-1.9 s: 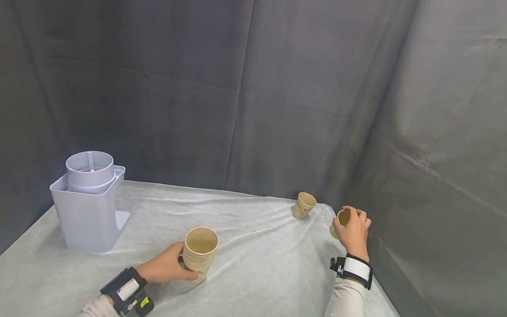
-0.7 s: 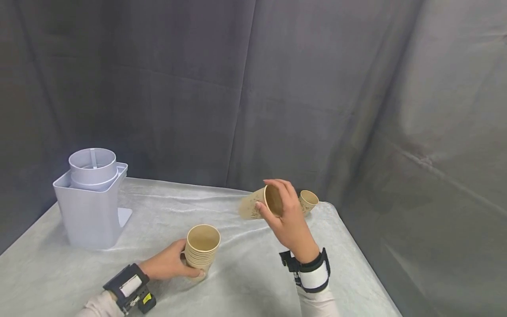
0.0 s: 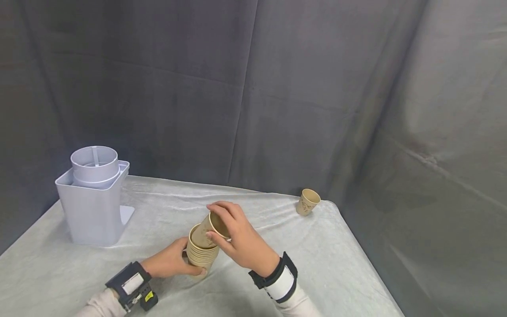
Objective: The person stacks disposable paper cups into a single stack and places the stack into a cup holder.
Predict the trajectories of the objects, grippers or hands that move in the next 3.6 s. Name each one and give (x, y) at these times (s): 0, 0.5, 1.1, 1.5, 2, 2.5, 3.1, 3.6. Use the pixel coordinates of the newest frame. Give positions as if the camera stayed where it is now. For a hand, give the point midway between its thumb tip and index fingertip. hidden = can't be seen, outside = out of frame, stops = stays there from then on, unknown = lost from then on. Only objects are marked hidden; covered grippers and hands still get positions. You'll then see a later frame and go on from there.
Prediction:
brown paper cup: (210, 230) (204, 238) (199, 241) (197, 241) (197, 241) (204, 236) stops
right hand: (211, 217) (199, 226) (194, 230) (194, 231) (194, 231) (203, 223) (261, 191) (287, 195)

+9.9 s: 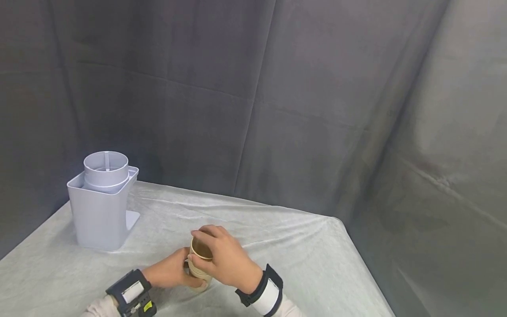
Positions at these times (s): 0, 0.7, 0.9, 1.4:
stack of brown paper cups: (199, 269) (203, 263) (205, 265) (195, 229)
brown paper cup: (201, 249) (207, 244) (209, 244) (198, 212)
left hand: (214, 261) (199, 224) (205, 226) (195, 198)
right hand: (195, 239) (225, 223) (219, 229) (210, 200)

